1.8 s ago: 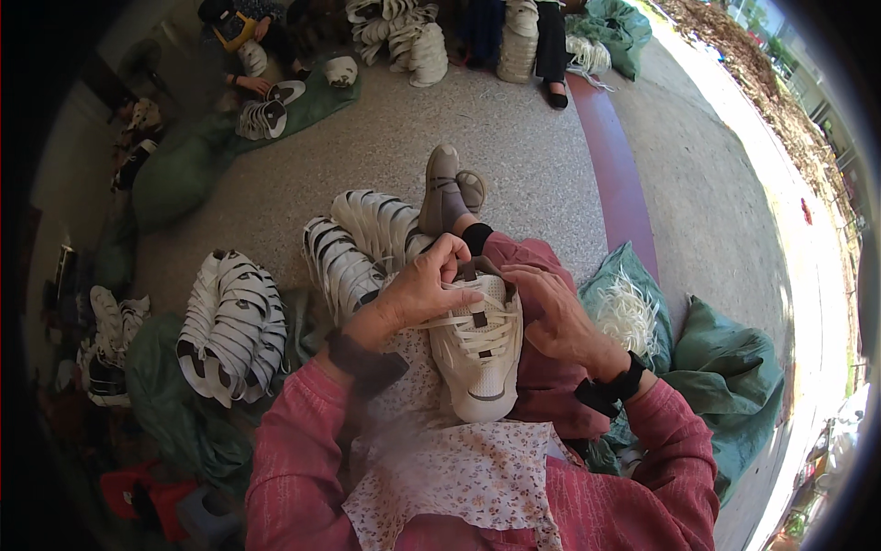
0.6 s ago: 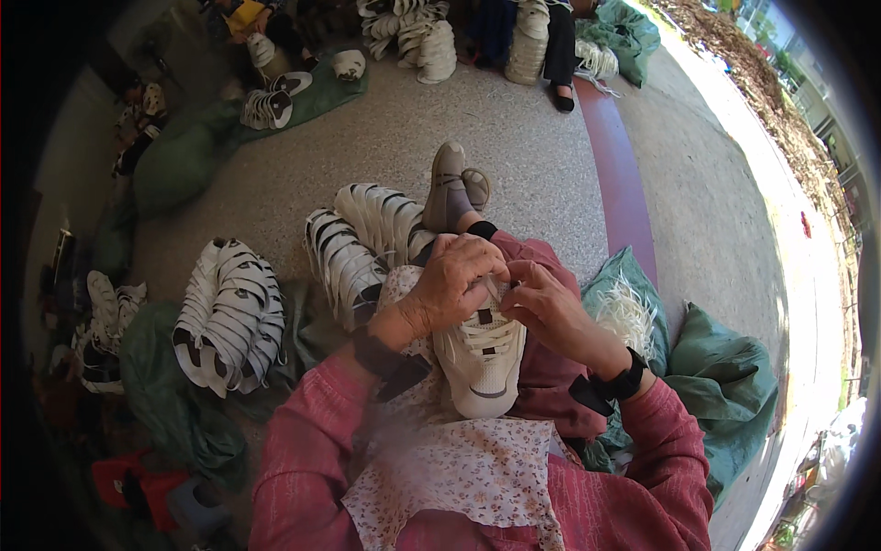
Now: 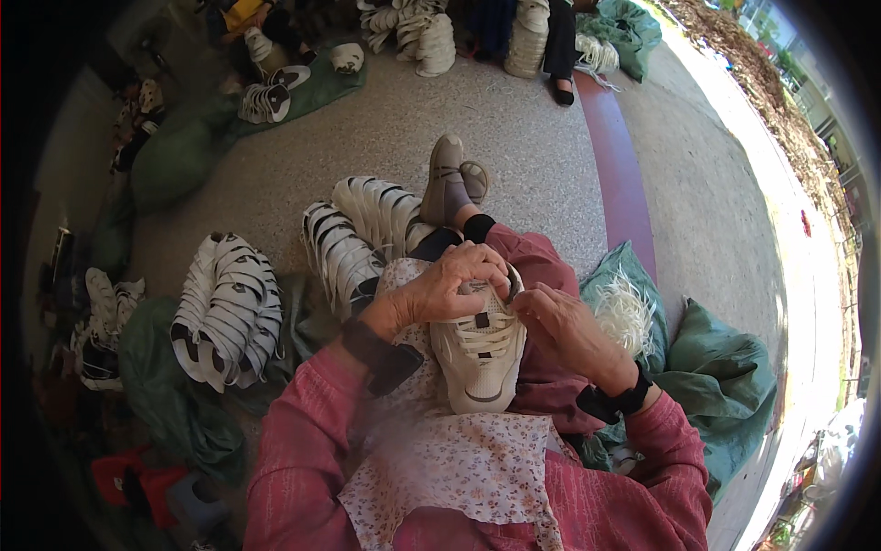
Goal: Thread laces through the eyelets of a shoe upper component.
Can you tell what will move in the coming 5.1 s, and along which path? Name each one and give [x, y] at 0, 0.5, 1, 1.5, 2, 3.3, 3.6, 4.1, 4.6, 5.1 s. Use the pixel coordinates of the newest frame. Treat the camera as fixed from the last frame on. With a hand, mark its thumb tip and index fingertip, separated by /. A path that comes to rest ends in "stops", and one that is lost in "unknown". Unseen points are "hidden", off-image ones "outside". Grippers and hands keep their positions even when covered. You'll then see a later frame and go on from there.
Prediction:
left hand: [481, 302]/[498, 296] [493, 318]/[497, 303] [492, 304]/[495, 293] [489, 308]/[492, 297] [496, 280]/[494, 284] [491, 280]/[483, 284] [489, 284]/[484, 282] [488, 299]/[472, 290] [489, 288]/[476, 292] [452, 255]/[451, 242]
right hand: [522, 323]/[523, 308] [513, 326]/[514, 316] [514, 325]/[515, 310] [514, 325]/[505, 306] [530, 308]/[513, 279] [525, 324]/[514, 309] [517, 317]/[520, 306] [525, 324]/[520, 305] [521, 321]/[507, 278] [495, 299]/[506, 278]

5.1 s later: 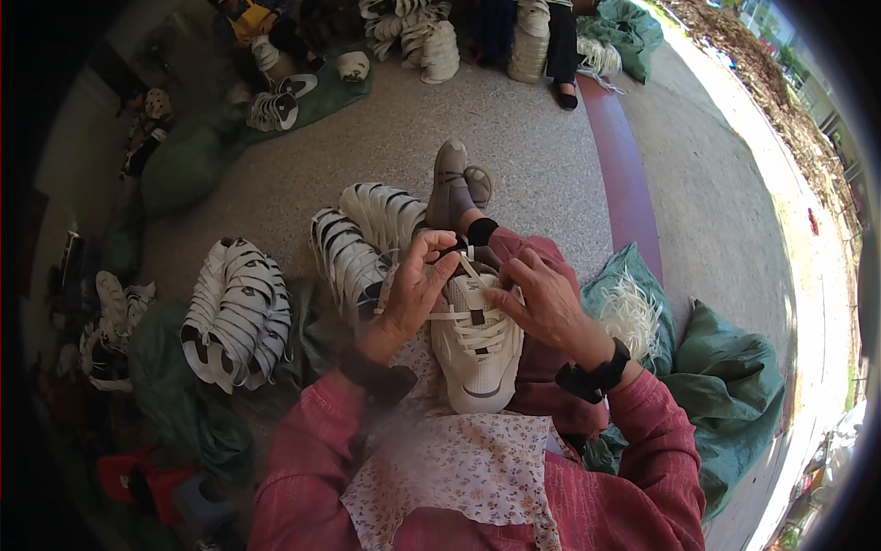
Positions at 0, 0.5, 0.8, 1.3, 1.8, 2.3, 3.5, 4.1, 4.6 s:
flat white shoelace: [475, 315] [467, 318] [461, 315] [457, 309] [470, 314] [471, 315] [465, 319] [476, 330] [470, 327]
left hand: [454, 255]/[453, 243] [433, 329]/[429, 329] [402, 310]/[401, 303] [332, 277]/[337, 252] [252, 320]/[253, 301] [397, 303]/[405, 297] [447, 322]/[445, 328] [459, 303]/[452, 305] [455, 326]/[468, 306]
right hand: [496, 298]/[507, 277] [493, 302]/[500, 287] [499, 300]/[500, 287] [506, 314]/[508, 302] [690, 295]/[682, 321] [529, 309]/[531, 300] [471, 335]/[471, 311] [481, 339]/[481, 322] [488, 343]/[488, 326]

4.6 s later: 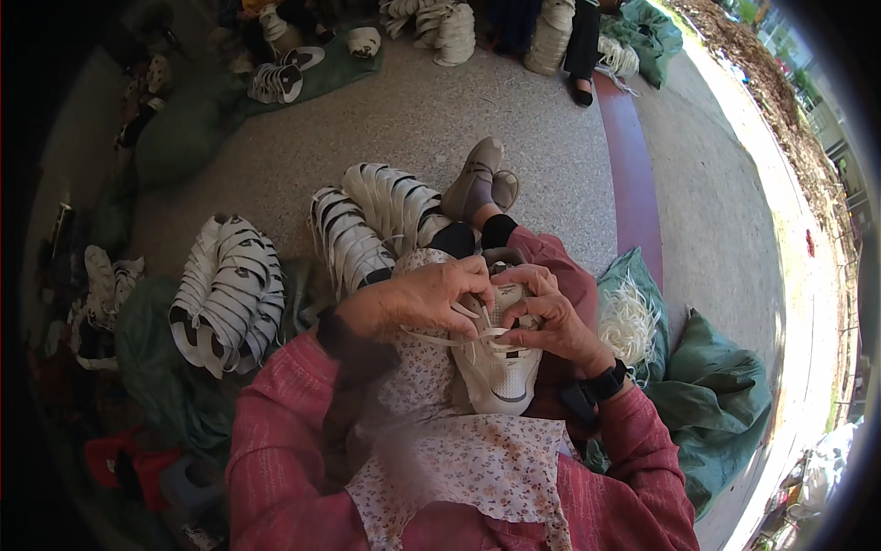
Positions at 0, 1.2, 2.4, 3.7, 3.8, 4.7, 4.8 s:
white shoe upper: [498, 347] [504, 347] [516, 351] [514, 341] stops
flat white shoelace: [489, 332] [517, 326] [560, 300] [537, 312] [535, 312] [556, 365] [545, 369]
left hand: [473, 330]/[488, 310] [488, 336]/[483, 324] [540, 344]/[554, 331] [276, 268]/[281, 244] [278, 273]/[282, 250] [512, 301]/[493, 295] [512, 311]/[488, 305]
right hand: [505, 348]/[507, 332] [593, 238]/[580, 255] [674, 252]/[659, 242] [694, 262]/[679, 248] [695, 262]/[680, 249] [682, 491]/[658, 501] [656, 507]/[628, 520]

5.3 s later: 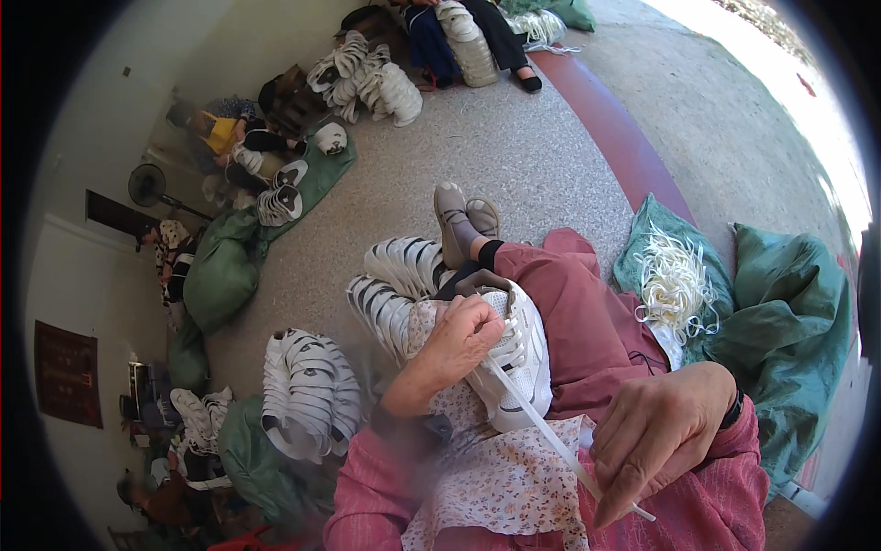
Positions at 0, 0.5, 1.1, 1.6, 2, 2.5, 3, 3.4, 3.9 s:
flat white shoelace: [507, 377] [499, 322] [511, 323] [517, 327] [516, 327] [518, 326] [496, 328] [507, 333] [506, 336]
left hand: [504, 325]/[490, 333] [295, 383]/[316, 403] [486, 331]/[487, 322] [508, 313]/[508, 303] [514, 313]/[515, 302] [503, 310]/[498, 307] [449, 322]/[448, 303] [502, 305]/[507, 295] [508, 317]/[510, 306]
right hand: [639, 502]/[594, 519] [684, 207]/[655, 207] [551, 277]/[548, 287] [534, 309]/[536, 323] [539, 303]/[540, 319] [513, 297]/[512, 295] [534, 288]/[528, 292] [534, 314]/[538, 308] [533, 302]/[535, 310]

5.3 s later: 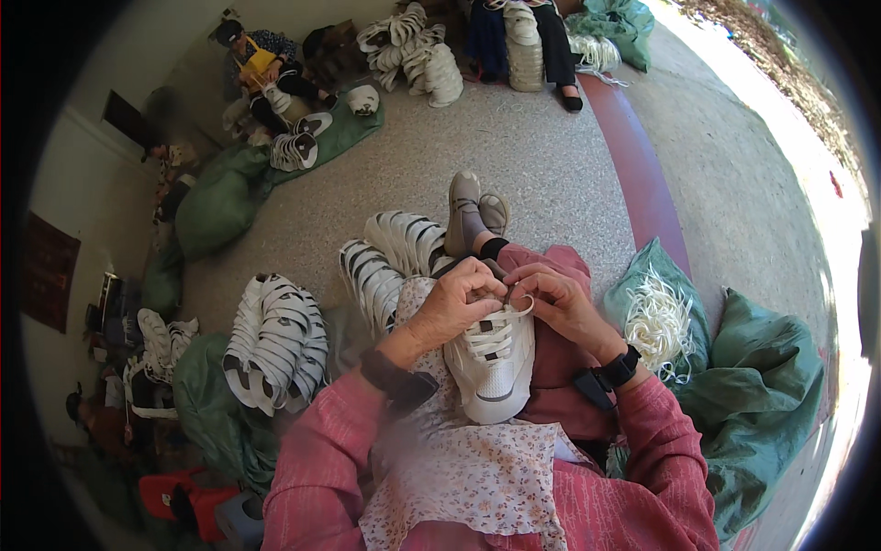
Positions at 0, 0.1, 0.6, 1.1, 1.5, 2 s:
left hand: [498, 309]/[502, 297] [501, 310]/[503, 297] [506, 298]/[497, 299] [487, 267]/[488, 279] [486, 286]/[492, 281] [500, 301]/[493, 297]
right hand: [523, 305]/[517, 293] [523, 303]/[518, 295] [523, 295]/[520, 293] [527, 293]/[522, 293] [533, 293]/[522, 292] [537, 300]/[538, 316]

